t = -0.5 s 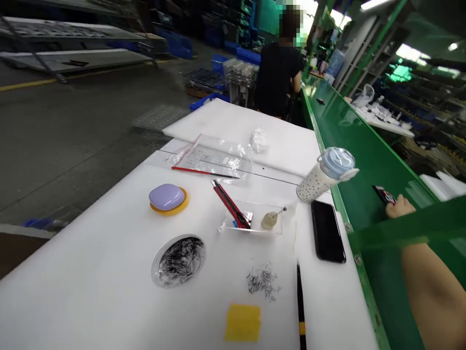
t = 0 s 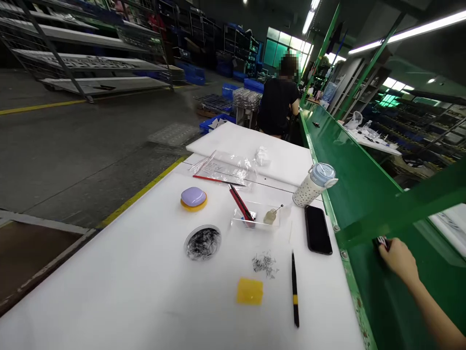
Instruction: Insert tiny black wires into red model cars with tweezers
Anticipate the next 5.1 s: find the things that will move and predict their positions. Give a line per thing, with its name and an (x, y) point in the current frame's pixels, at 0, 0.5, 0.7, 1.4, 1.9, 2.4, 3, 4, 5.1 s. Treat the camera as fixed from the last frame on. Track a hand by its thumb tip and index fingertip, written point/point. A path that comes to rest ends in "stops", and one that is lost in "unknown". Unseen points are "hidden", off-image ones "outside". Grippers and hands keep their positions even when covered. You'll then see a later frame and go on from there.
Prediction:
red and white model car on black base: (383, 244) (420, 325) (427, 348) outside outside outside outside outside outside
black tweezers with yellow band: (295, 290) (295, 290) (295, 290) (295, 290) (295, 290) (295, 290) (295, 290) (295, 290) (317, 270)
thin glue applicator pin with ball end: (278, 209) (278, 209) (278, 209) (278, 210) outside outside hidden (279, 211) (276, 213)
right hand: (383, 242)/(383, 244) (418, 339)/outside outside (280, 211)/(283, 216) (273, 322)/outside (261, 330)/outside (294, 222)/(293, 235) (281, 197)/(284, 206) (291, 266)/(282, 268)

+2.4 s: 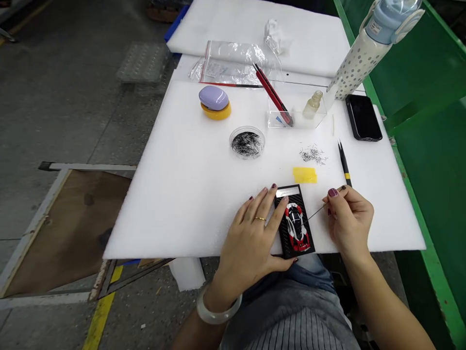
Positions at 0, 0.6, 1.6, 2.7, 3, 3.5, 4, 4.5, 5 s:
red and white model car on black base: (295, 224) (295, 224) (293, 225) (307, 223) stops
black tweezers with yellow band: (344, 165) (344, 165) (344, 165) (388, 134) (368, 137) (353, 145) (359, 144) (367, 170) (363, 158)
thin glue applicator pin with ball end: (319, 209) hidden (333, 79) (328, 87) stops
tiny black wire: hidden hidden hidden hidden hidden hidden (323, 160) (326, 181) (327, 180)
left hand: (294, 258)/(285, 198) (293, 260)/(287, 203) (286, 254)/(286, 203) (317, 268)/(293, 197) (318, 274)/(293, 197) (308, 255)/(292, 198) (320, 271)/(293, 198) (322, 276)/(293, 199) (324, 277)/(293, 199)
right hand: (329, 189)/(329, 208) (389, 49)/(370, 89) (341, 49)/(341, 72) (365, 127)/(340, 145) (338, 134)/(334, 150) (325, 147)/(339, 151) (329, 143)/(341, 153) (333, 168)/(349, 179) (337, 163)/(343, 170)

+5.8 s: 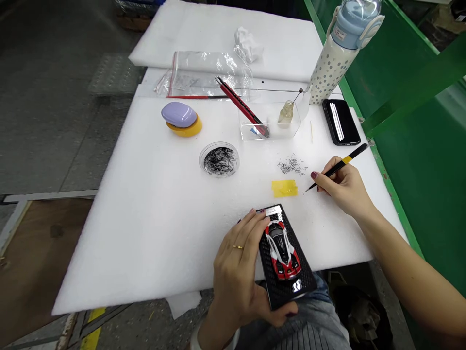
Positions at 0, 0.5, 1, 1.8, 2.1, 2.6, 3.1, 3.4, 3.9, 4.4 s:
black tweezers with yellow band: (337, 166) (341, 169) (343, 169) (347, 169) (342, 182) (336, 188) (352, 237) (345, 250) stops
tiny black wire: (304, 193) (309, 195) (309, 192) (310, 188) (295, 185) (291, 188) (297, 218) (290, 233) (290, 236) hidden
left hand: (299, 313)/(269, 221) (298, 309)/(269, 221) (299, 309)/(269, 220) (299, 312)/(269, 220) (302, 316)/(269, 221) (297, 308)/(268, 220) (298, 301)/(269, 216) (304, 309)/(271, 218) (308, 311)/(272, 217) (309, 314)/(271, 217)
right hand: (306, 173)/(323, 176) (309, 176)/(327, 180) (310, 173)/(328, 179) (318, 169)/(330, 177) (308, 182)/(327, 186) (301, 188)/(321, 192) (323, 223)/(336, 237) (318, 238)/(334, 252) (314, 241)/(330, 253) (312, 241)/(329, 255)

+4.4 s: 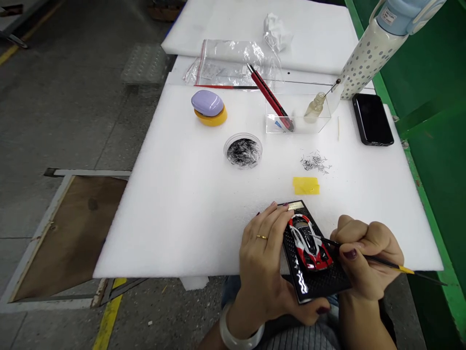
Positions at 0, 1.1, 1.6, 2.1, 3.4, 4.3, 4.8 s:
red and white model car on black base: (310, 246) (309, 246) (309, 246) (311, 246) (461, 236) outside outside
black tweezers with yellow band: (380, 262) (380, 262) (380, 262) (381, 262) outside (393, 220) (397, 218)
left hand: (339, 319)/(294, 214) (340, 323)/(294, 214) (337, 319)/(293, 214) (332, 322)/(292, 215) outside/(368, 301) unknown
right hand: (340, 244)/(358, 260) (339, 245)/(357, 261) (338, 244)/(357, 260) (338, 244)/(356, 260) (438, 238)/(465, 242) (380, 204)/(378, 202) (377, 203)/(375, 199)

